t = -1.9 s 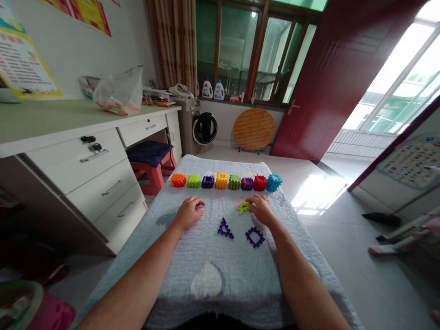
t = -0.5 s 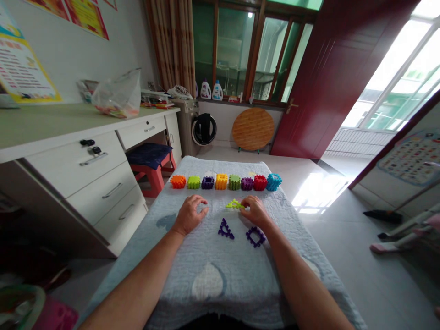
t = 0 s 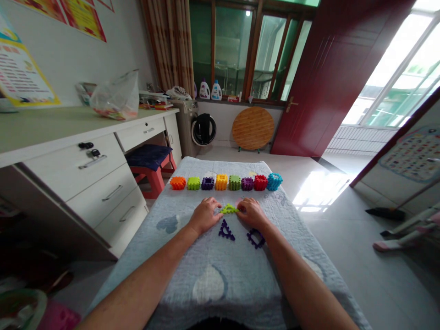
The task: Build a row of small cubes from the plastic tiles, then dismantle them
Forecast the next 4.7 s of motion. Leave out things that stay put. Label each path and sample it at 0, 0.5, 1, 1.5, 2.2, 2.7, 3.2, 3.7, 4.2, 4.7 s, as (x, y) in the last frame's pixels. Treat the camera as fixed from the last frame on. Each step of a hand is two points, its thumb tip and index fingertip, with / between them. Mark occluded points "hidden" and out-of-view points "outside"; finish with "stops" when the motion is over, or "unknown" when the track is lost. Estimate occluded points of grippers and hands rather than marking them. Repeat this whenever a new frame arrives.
left hand: (222, 214)/(222, 210) (222, 212)/(222, 212) (221, 212)/(222, 212) (187, 183)/(187, 185) (191, 184)/(189, 186) (193, 183)/(189, 184) (192, 180)/(189, 183) (192, 180)/(190, 184) (197, 184)/(192, 182) (201, 193)/(197, 194)
right hand: (238, 212)/(239, 212) (238, 213)/(238, 213) (239, 212)/(238, 211) (244, 209)/(242, 207) stops

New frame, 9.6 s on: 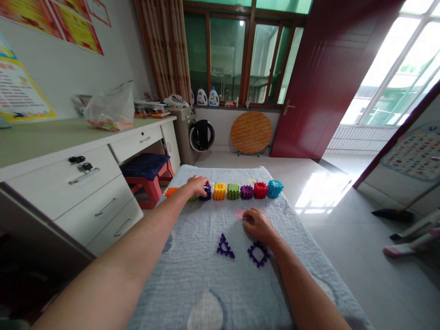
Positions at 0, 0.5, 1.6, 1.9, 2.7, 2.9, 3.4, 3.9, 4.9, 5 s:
purple square frame tile: (258, 254) (258, 254) (263, 253) (244, 226) (219, 217) (210, 202) hidden hidden hidden hidden
left hand: (205, 197)/(209, 187) (205, 200)/(209, 190) (262, 259)/(261, 253) (243, 221)/(244, 222) (219, 225)/(218, 215) (208, 209)/(211, 199) (204, 195)/(207, 188) (204, 195)/(207, 186) (208, 194)/(215, 184) (213, 206)/(220, 202)
right hand: (248, 224)/(243, 220) (248, 224)/(243, 220) (255, 209)/(252, 208) (255, 209)/(252, 207) (254, 211)/(251, 209) stops

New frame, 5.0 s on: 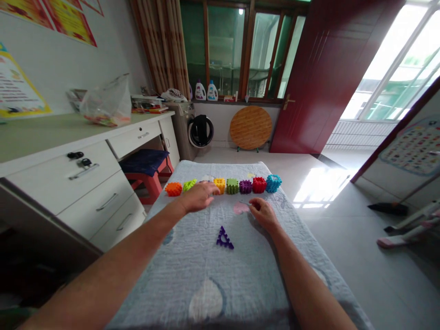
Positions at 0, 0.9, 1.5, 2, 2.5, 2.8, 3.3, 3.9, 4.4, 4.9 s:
purple triangle tile: (223, 239) (211, 218) (208, 224) (202, 189) (205, 182) (206, 182) (206, 181) hidden hidden hidden
left hand: (212, 200)/(220, 196) (202, 222)/(208, 222) (198, 225)/(199, 227) (201, 194)/(200, 196) (207, 187)/(204, 190) (208, 187)/(204, 190) (209, 188)/(205, 191) (212, 228)/(212, 224) (197, 217)/(200, 219) (193, 216)/(197, 217)

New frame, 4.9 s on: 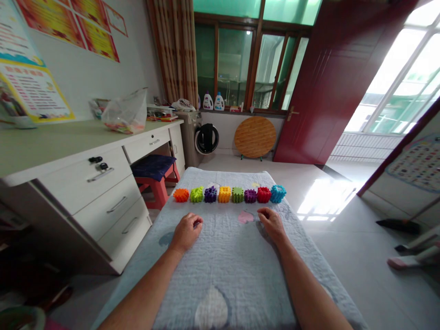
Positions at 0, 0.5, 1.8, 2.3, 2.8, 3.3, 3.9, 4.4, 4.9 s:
stack of orange tiles: (181, 195) (181, 195) (181, 195) (181, 195) (181, 195) (185, 194) (216, 212) (226, 220) (227, 215)
left hand: (200, 223)/(203, 224) (200, 224)/(203, 224) (202, 222)/(205, 223) (202, 221)/(205, 222) (188, 197)/(187, 183) (181, 203)/(187, 197) (216, 220)/(221, 204) (221, 231)/(225, 216) (214, 220)/(220, 213)
right hand: (260, 215)/(257, 214) (260, 214)/(257, 213) (260, 212)/(257, 212) (259, 213)/(256, 213) (259, 211)/(257, 211) (259, 211)/(256, 211) (257, 213)/(254, 212) (236, 224)/(236, 206) (240, 222)/(235, 208)

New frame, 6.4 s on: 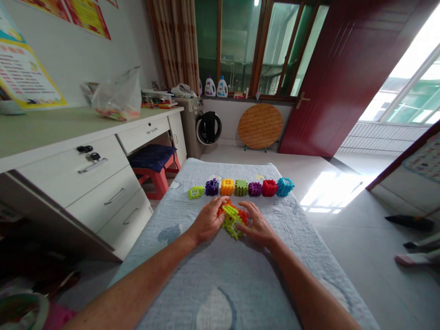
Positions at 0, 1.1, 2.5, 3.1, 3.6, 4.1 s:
stack of orange tiles: (234, 212) (234, 212) (236, 217) (229, 217) (219, 215) (219, 215)
stack of lime green tiles: (232, 221) (223, 223) (228, 239) stops
left hand: (226, 213)/(232, 200) (199, 200)/(198, 188) (228, 218)/(229, 214) (213, 216)/(220, 216) (208, 194)/(209, 182) (216, 196)/(217, 182)
right hand: (238, 224)/(238, 205) (232, 228)/(230, 211) (245, 220)/(239, 207) (249, 220)/(241, 208) (241, 224)/(236, 222) (240, 226)/(236, 225)

